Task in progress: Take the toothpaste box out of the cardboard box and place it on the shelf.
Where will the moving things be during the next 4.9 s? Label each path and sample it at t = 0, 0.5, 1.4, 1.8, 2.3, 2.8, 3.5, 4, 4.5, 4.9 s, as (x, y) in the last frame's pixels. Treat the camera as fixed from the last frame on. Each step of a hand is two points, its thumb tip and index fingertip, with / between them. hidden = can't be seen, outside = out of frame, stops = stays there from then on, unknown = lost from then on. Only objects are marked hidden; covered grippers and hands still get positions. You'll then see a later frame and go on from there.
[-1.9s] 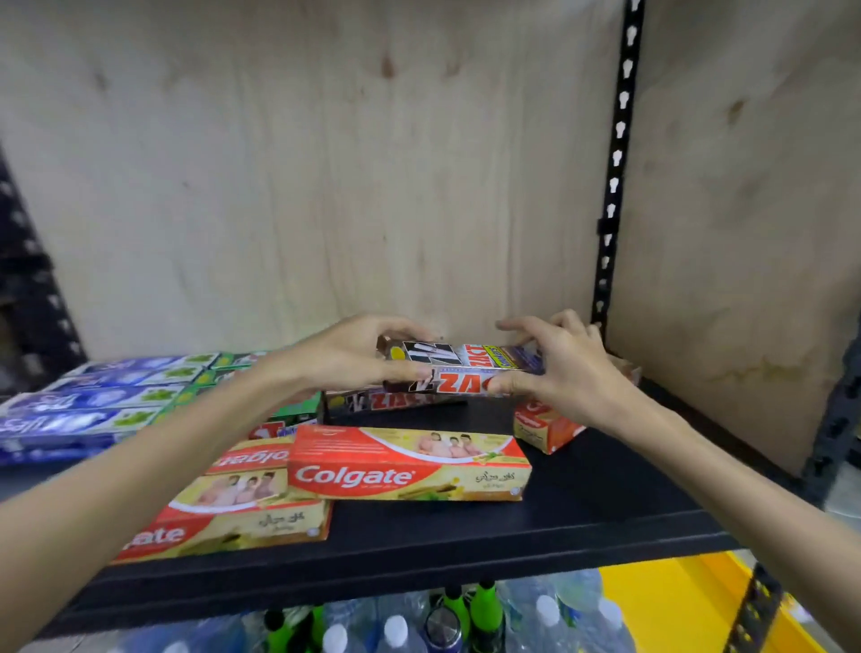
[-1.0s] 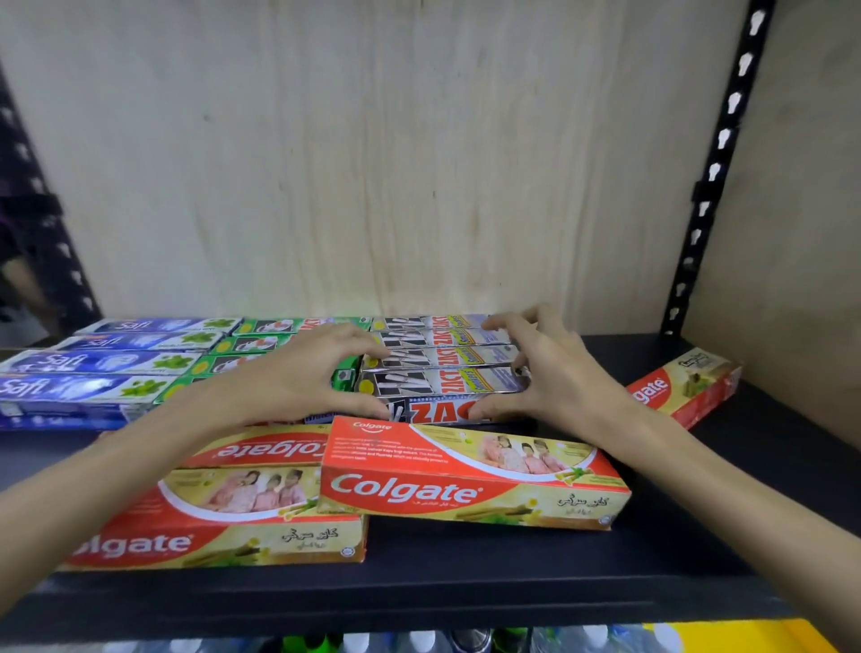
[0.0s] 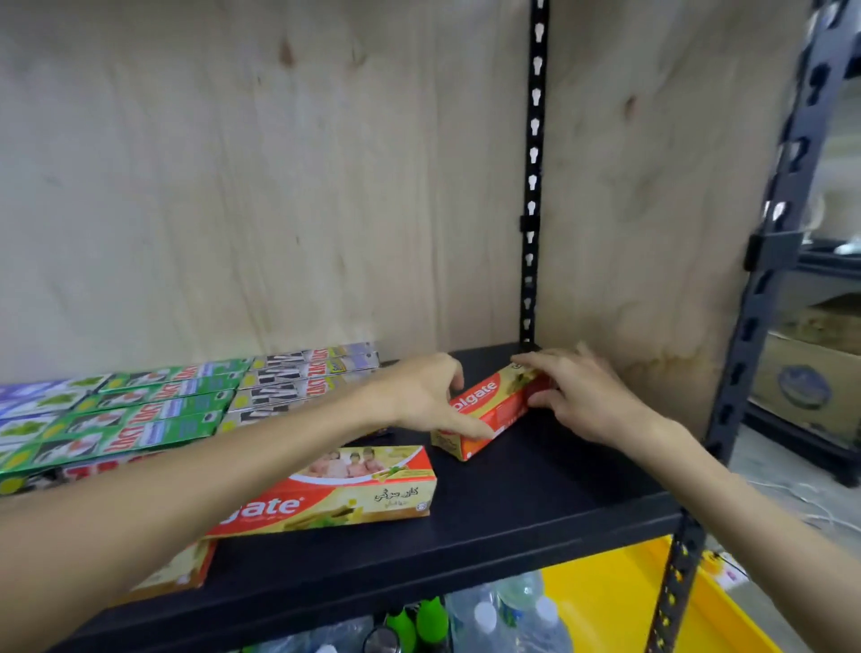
red and gold Colgate toothpaste box: (494, 404) (451, 357) (442, 348) stops
red and gold Colgate toothpaste box: (323, 491) (323, 491) (323, 491) (323, 491) (318, 490) (431, 463) (423, 451) (424, 462) (416, 469) (496, 440)
left hand: (495, 434)/(463, 394) (410, 368)/(406, 351) (407, 353)/(379, 343) (340, 394)/(329, 360) (222, 530)/(241, 449) (351, 509)/(353, 458) (332, 428)/(354, 421) (337, 453)/(356, 423) (345, 482)/(345, 449) (422, 472)/(431, 423)
right hand: (530, 394)/(513, 352) (484, 358)/(504, 343) (463, 359)/(497, 315) (403, 421)/(413, 367) (396, 503)/(396, 420) (504, 467)/(503, 394) (513, 477)/(508, 403) (521, 446)/(503, 412) (509, 472)/(500, 407) (581, 430)/(565, 388)

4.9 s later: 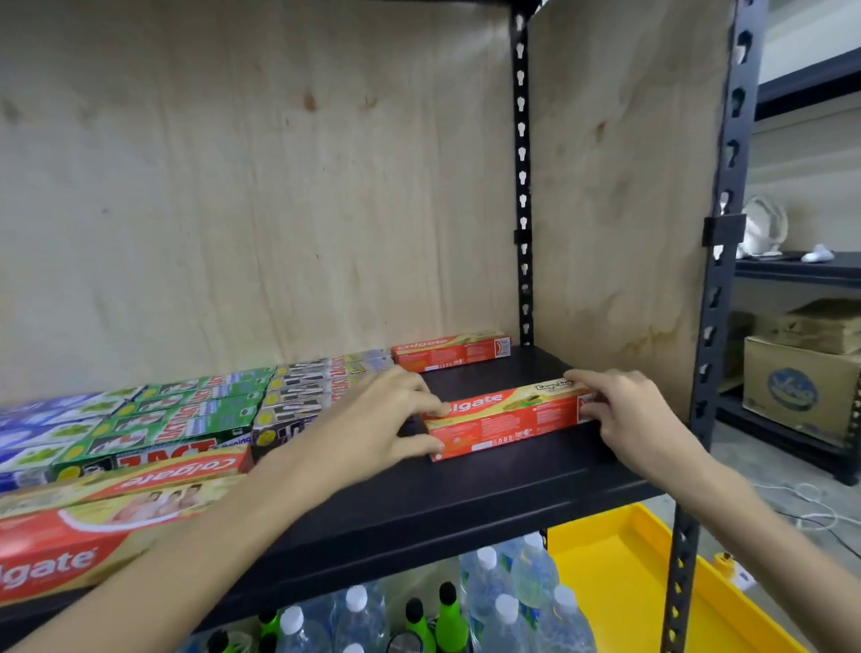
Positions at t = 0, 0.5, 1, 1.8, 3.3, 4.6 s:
red and gold Colgate toothpaste box: (509, 416) (475, 372) (458, 361) (458, 362) (459, 354) (459, 354)
red and gold Colgate toothpaste box: (94, 536) (94, 536) hidden hidden (180, 514) (433, 433)
left hand: (447, 441)/(450, 402) (445, 379)/(434, 364) (426, 372)/(399, 346) (429, 368)/(396, 354) (73, 550)/(92, 489) (353, 423)/(373, 414)
right hand: (584, 406)/(566, 371) (528, 360)/(527, 322) (490, 364)/(506, 346) (497, 359)/(505, 328) (172, 548)/(215, 459) (506, 435)/(496, 378)

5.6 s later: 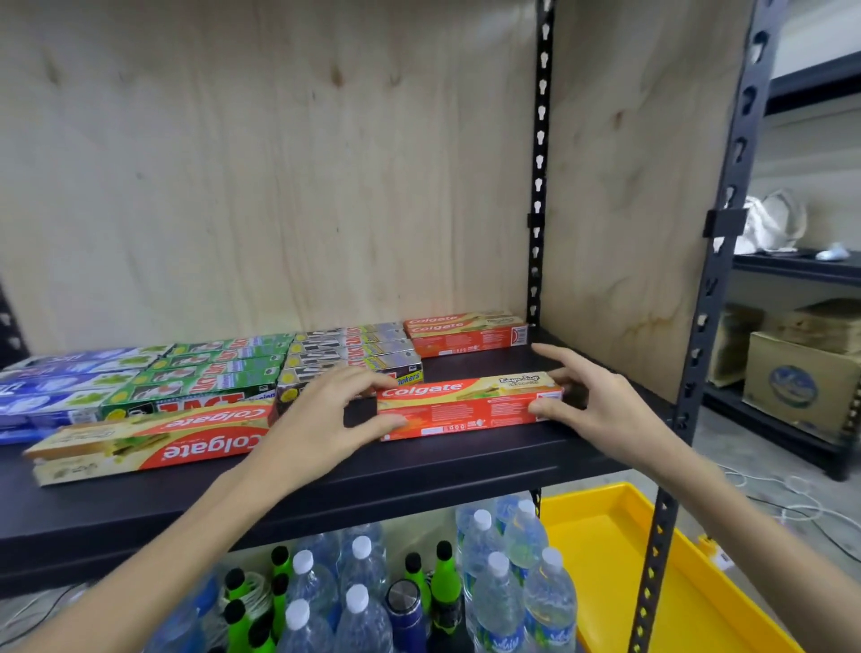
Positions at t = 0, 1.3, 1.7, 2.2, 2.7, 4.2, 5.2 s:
red and gold Colgate toothpaste box: (470, 405) (474, 348) stops
red and gold Colgate toothpaste box: (152, 442) (152, 442) (152, 442) (152, 442) (167, 440) (116, 511) (347, 426)
left hand: (404, 419)/(399, 385) (443, 356)/(414, 323) (446, 352)/(418, 324) (398, 410)/(378, 349) (123, 479)/(107, 397) (127, 586)/(93, 475) (263, 467)/(260, 409)
right hand: (531, 405)/(535, 342) (514, 343)/(535, 300) (508, 344)/(529, 299) (442, 405)/(460, 349) (236, 451)/(252, 373) (174, 542)/(188, 478) (379, 441)/(416, 367)

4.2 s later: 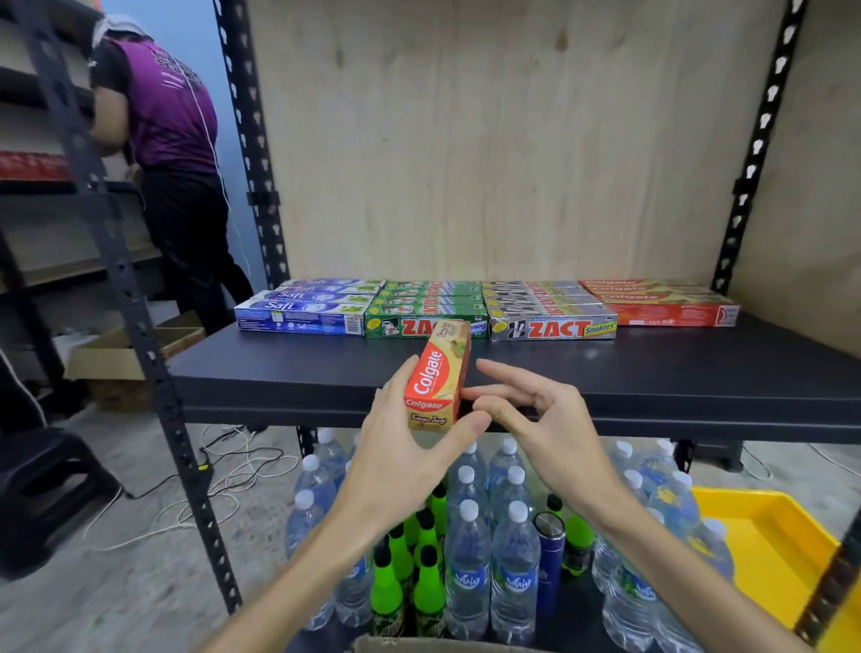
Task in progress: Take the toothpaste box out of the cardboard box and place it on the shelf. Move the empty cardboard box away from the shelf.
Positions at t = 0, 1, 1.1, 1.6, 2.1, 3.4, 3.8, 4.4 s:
red and gold Colgate toothpaste box: (439, 373) (557, 357) (588, 357) (709, 339) (673, 322) (687, 321) (687, 321) hidden
left hand: (483, 412)/(426, 346) (503, 373)/(495, 329) (539, 371)/(533, 331) (681, 342)/(656, 302) (657, 316)/(618, 293) (641, 331)/(588, 275) (606, 481)/(576, 413) outside
right hand: (480, 401)/(478, 362) (602, 368)/(629, 314) (641, 367)/(664, 317) (753, 349)/(788, 305) (709, 329)/(749, 281) (735, 326)/(765, 287) (654, 489)/(681, 432) outside

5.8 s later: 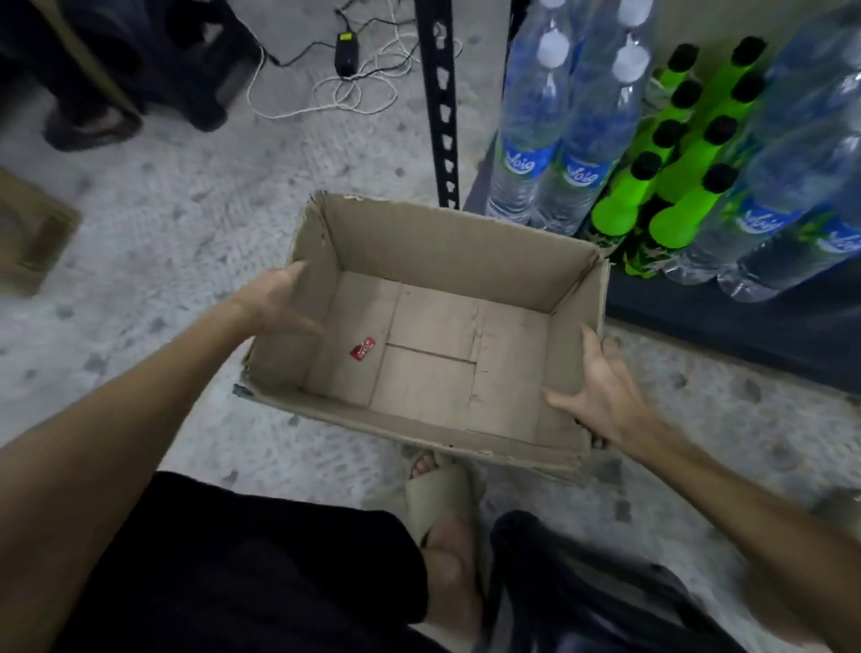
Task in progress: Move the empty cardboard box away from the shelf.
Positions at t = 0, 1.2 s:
open brown cardboard box: (428, 337) (253, 307)
left hand: (329, 334)/(301, 261) (280, 326)/(246, 232)
right hand: (542, 392)/(591, 323) (430, 344)/(477, 293)

